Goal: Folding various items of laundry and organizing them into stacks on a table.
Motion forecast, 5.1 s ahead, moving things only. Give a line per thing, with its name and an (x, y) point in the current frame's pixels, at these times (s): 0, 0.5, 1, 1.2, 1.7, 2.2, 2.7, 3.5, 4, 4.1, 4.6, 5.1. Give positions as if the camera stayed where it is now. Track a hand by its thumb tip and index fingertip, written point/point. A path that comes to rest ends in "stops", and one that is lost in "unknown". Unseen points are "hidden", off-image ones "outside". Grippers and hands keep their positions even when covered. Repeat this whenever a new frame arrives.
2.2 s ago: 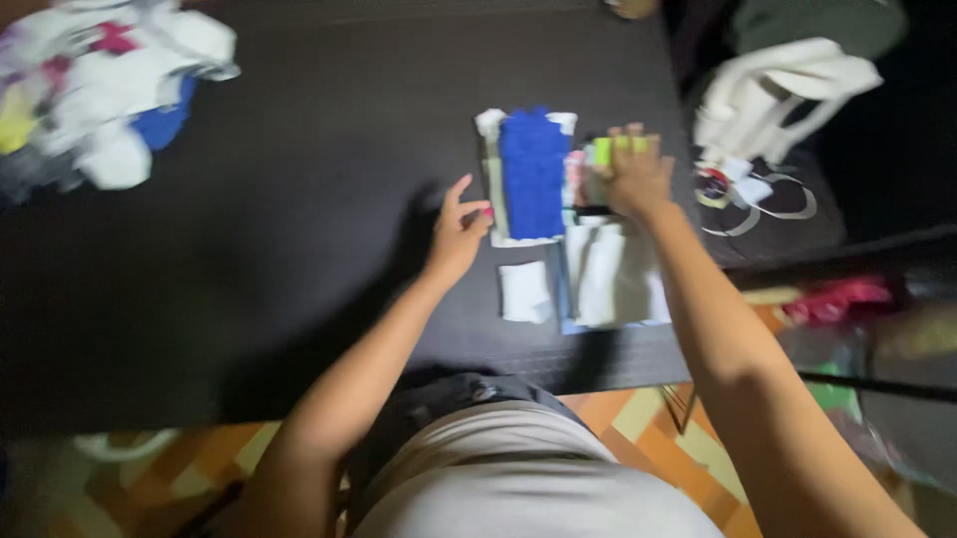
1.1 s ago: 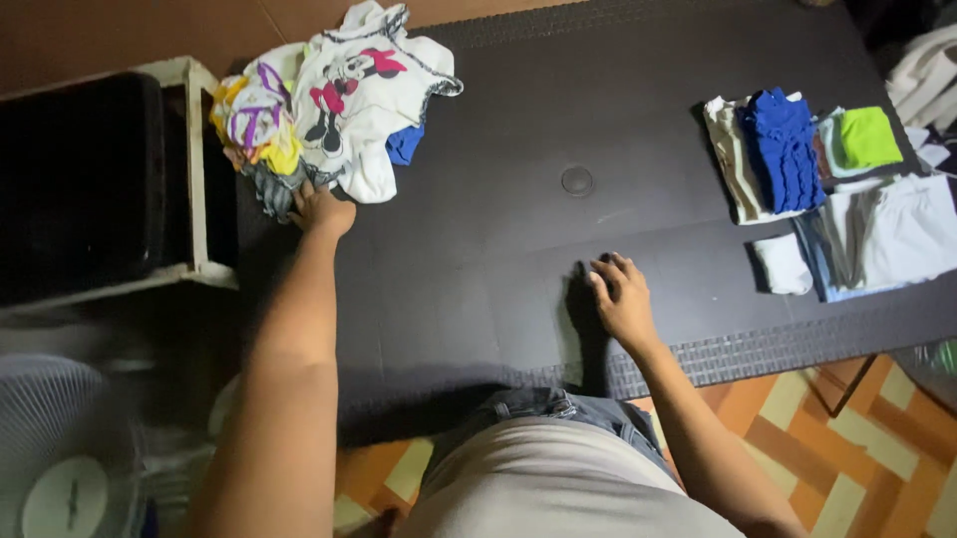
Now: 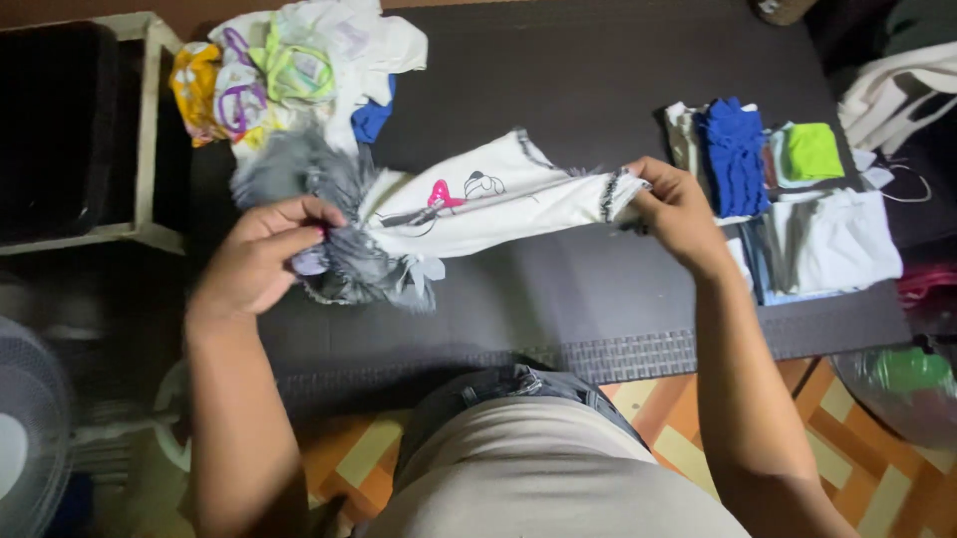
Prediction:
white Minnie Mouse dress with gray ruffles: (434, 214) (526, 223) (591, 190) (685, 137) (588, 235) (549, 239) (556, 235) (547, 322) (573, 124) (574, 132) (548, 255) (545, 258)
left hand: (320, 234)/(336, 223) (588, 265)/(562, 186) (596, 128)/(580, 87) (645, 64)/(644, 37) (406, 216)/(407, 206) (473, 286)/(465, 284) (446, 270)/(428, 274) (455, 318)/(443, 300) (440, 156)/(440, 146) (435, 175)/(443, 170) (454, 320)/(448, 307) (436, 300)/(429, 287)
right hand: (622, 187)/(616, 188) (616, 238)/(622, 235) (690, 185)/(690, 164) (821, 125)/(833, 122) (519, 321)/(504, 302) (637, 282)/(668, 275) (667, 248)/(676, 258) (566, 258)/(551, 233) (697, 134)/(702, 107) (688, 188)/(697, 153) (654, 301)/(638, 270) (556, 300)/(545, 268)

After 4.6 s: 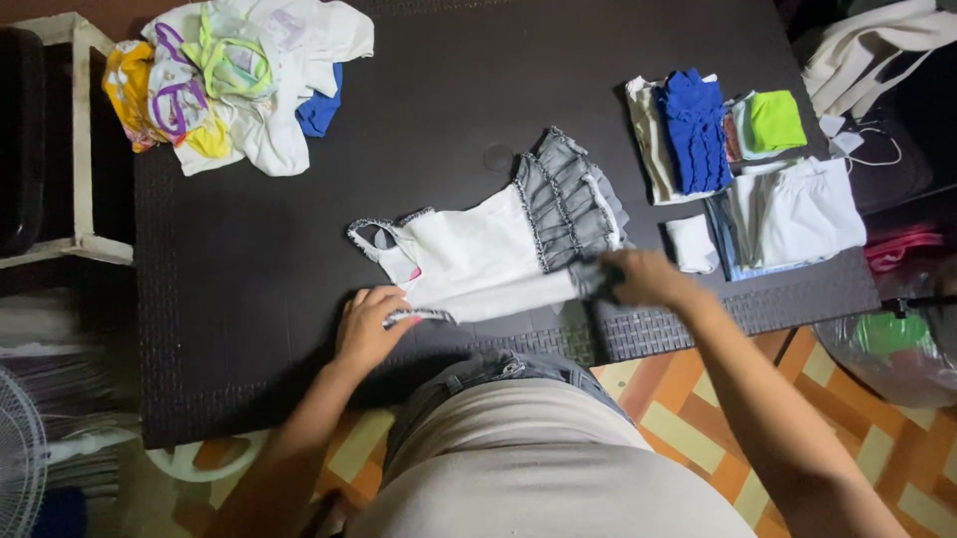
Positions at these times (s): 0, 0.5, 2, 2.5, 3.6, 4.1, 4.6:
white Minnie Mouse dress with gray ruffles: (493, 251) (489, 252) (481, 236) (481, 237) (478, 247) (555, 220) (580, 245)
left hand: (414, 320)/(406, 307) (396, 301)/(387, 288) (435, 288)/(440, 267) (397, 226)/(406, 183) (390, 297)/(376, 266) (521, 229)/(518, 194) (534, 253)/(528, 232)
right hand: (617, 288)/(600, 258) (516, 293)/(502, 262) (528, 251)/(523, 217) (540, 181)/(511, 141) (501, 211)/(495, 187) (551, 197)/(516, 194) (597, 224)/(560, 220)

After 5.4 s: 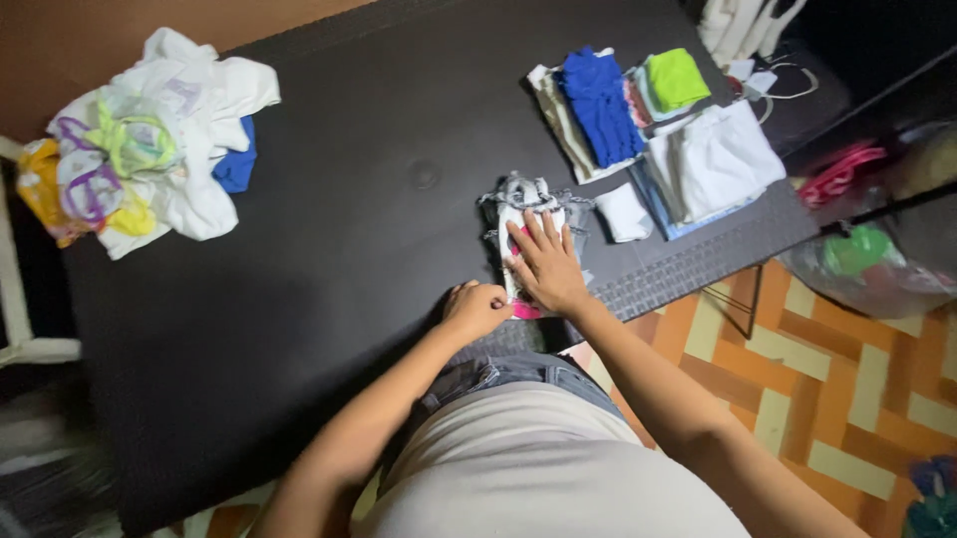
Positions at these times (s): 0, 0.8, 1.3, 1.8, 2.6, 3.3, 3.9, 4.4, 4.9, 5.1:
white Minnie Mouse dress with gray ruffles: (532, 251) (527, 265) (592, 150) (629, 67) (633, 81) stops
green striped underwear: (135, 142) (135, 142) (135, 142) (135, 142) (135, 142) (135, 142) (179, 122) (427, 305) (442, 291) (434, 273)
left hand: (512, 309)/(504, 306) (510, 251)/(508, 254) (565, 131)/(565, 132) (615, 61)/(601, 65) (521, 163)/(515, 160) (293, 228)/(285, 215) (250, 174)/(233, 154) (433, 354)/(449, 334) (450, 356)/(447, 328) (438, 317)/(437, 310)
right hand: (511, 260)/(511, 223) (552, 242)/(561, 260) (622, 135)/(636, 138) (661, 58)/(662, 47) (612, 86)/(611, 53) (453, 258)/(442, 227) (431, 263)/(424, 234) (437, 254)/(423, 246) (484, 290)/(459, 287) (469, 279)/(464, 268)

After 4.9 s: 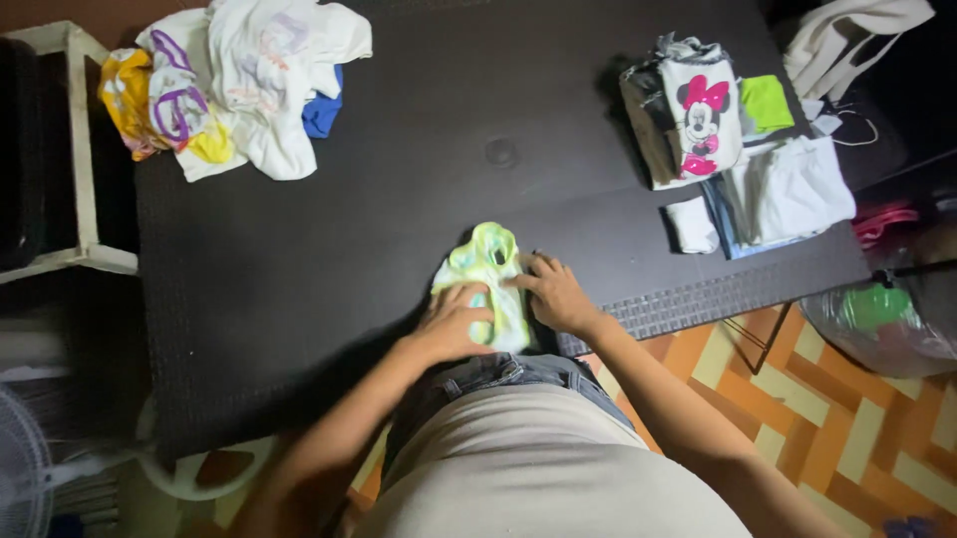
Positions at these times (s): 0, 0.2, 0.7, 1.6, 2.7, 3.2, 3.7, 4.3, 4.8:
green striped underwear: (484, 287) (479, 268) (500, 254) (484, 218) (490, 258) (499, 239) (507, 247) (502, 254) (504, 265)
left hand: (491, 353)/(492, 325) (482, 312)/(482, 305) (447, 266)/(438, 260) (442, 254)/(453, 233) (447, 214)/(421, 206) (476, 239)/(491, 236) (459, 230)/(470, 232) (448, 229)/(467, 224) (477, 247)/(492, 240)
right hand: (533, 294)/(508, 287) (521, 281)/(518, 269) (540, 228)/(540, 214) (540, 249)/(549, 221) (534, 230)/(531, 198) (534, 252)/(534, 235) (560, 216)/(552, 226) (553, 229)/(549, 225) (530, 242)/(513, 211)

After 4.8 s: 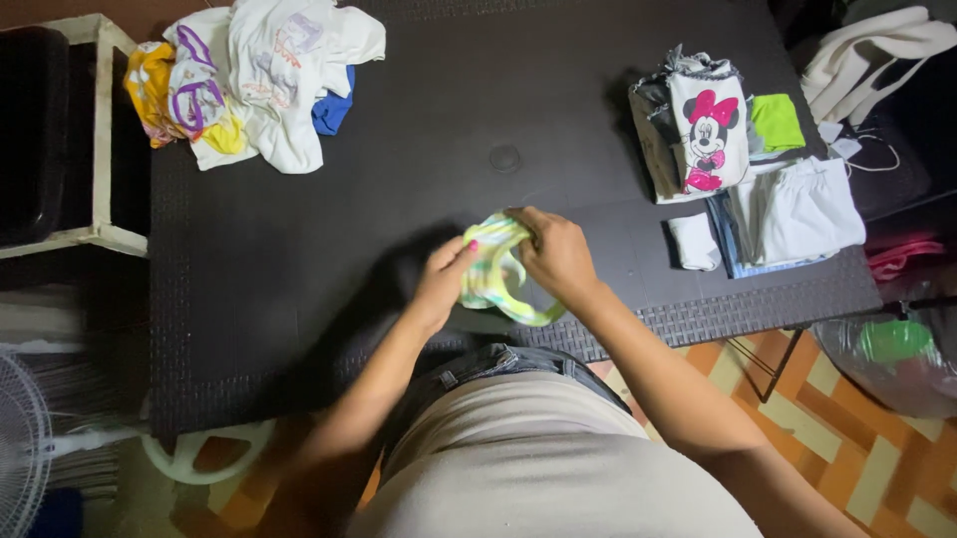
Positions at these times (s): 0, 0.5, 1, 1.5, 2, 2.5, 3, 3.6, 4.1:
green striped underwear: (499, 266) (491, 249) (471, 241) (494, 255) (485, 257) (481, 261) (486, 261) (489, 253) (493, 253)
left hand: (474, 246)/(489, 241) (422, 223)/(444, 217) (428, 257)/(423, 238) (462, 240)/(456, 222) (424, 244)/(438, 216) (410, 272)/(449, 253) (466, 313)/(463, 282) (457, 260)/(444, 261) (453, 255)/(432, 239)
right hand: (525, 244)/(510, 212) (558, 229)/(564, 203) (524, 211)/(520, 189) (496, 269)/(485, 248) (481, 287)/(475, 244) (503, 275)/(489, 242) (510, 303)/(493, 282) (498, 237)/(518, 238) (490, 259)/(484, 243)

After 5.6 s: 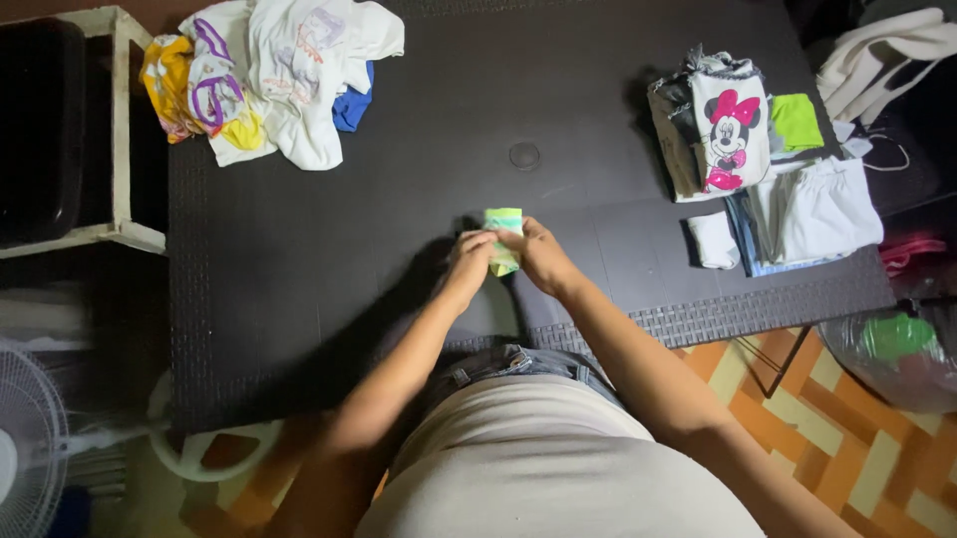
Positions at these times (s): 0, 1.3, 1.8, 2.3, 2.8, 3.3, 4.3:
green striped underwear: (504, 239) (500, 243) (502, 234) (508, 242) (511, 245) (535, 250) (834, 99)
left hand: (489, 248)/(497, 242) (488, 264)/(485, 253) (486, 262)/(486, 252) (500, 263)/(487, 255) (500, 266)/(495, 238) (520, 265)/(522, 256) (804, 117)/(806, 100)
right hand: (499, 227)/(500, 223) (521, 274)/(515, 246) (526, 250)/(533, 238) (530, 275)/(532, 263) (513, 268)/(508, 230) (549, 263)/(553, 239) (854, 107)/(847, 96)

